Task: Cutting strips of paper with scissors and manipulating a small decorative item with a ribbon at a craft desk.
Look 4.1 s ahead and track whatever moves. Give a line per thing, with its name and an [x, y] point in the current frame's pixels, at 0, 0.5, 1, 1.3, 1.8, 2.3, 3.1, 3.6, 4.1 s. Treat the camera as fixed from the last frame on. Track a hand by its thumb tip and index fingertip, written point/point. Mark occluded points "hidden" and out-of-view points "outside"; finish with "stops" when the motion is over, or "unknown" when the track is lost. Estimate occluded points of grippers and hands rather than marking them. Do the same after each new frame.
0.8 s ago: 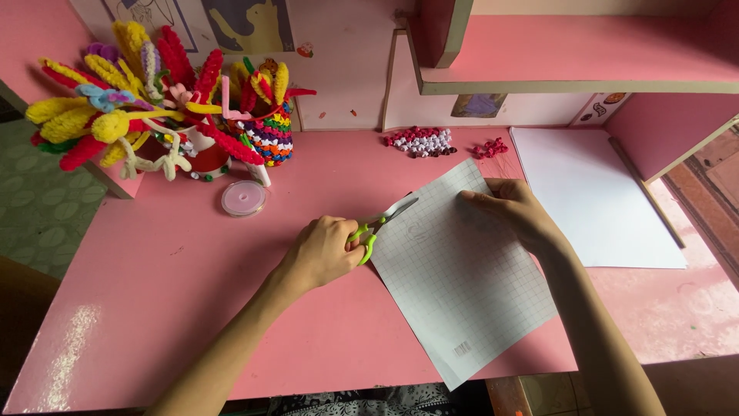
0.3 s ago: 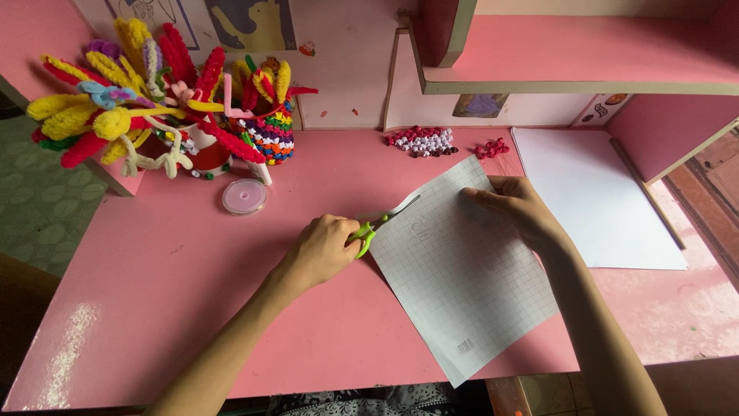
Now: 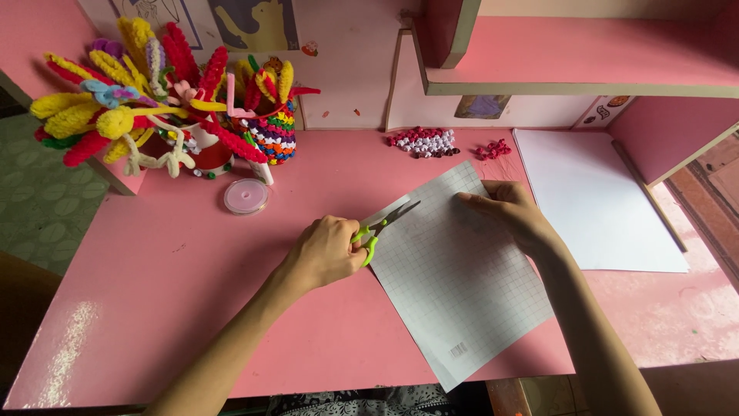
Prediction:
sheet of grid paper: [460, 273] [453, 278] [456, 277] [451, 279] [440, 289] [442, 289] [426, 299] [426, 301] [421, 303]
right hand: [463, 202]/[460, 205] [451, 206]/[448, 211] [460, 204]/[455, 206] [450, 202]/[448, 214] [431, 211]/[433, 226] [437, 211]/[437, 222] [418, 218]/[431, 233] [420, 218]/[430, 233] [415, 219]/[421, 232]

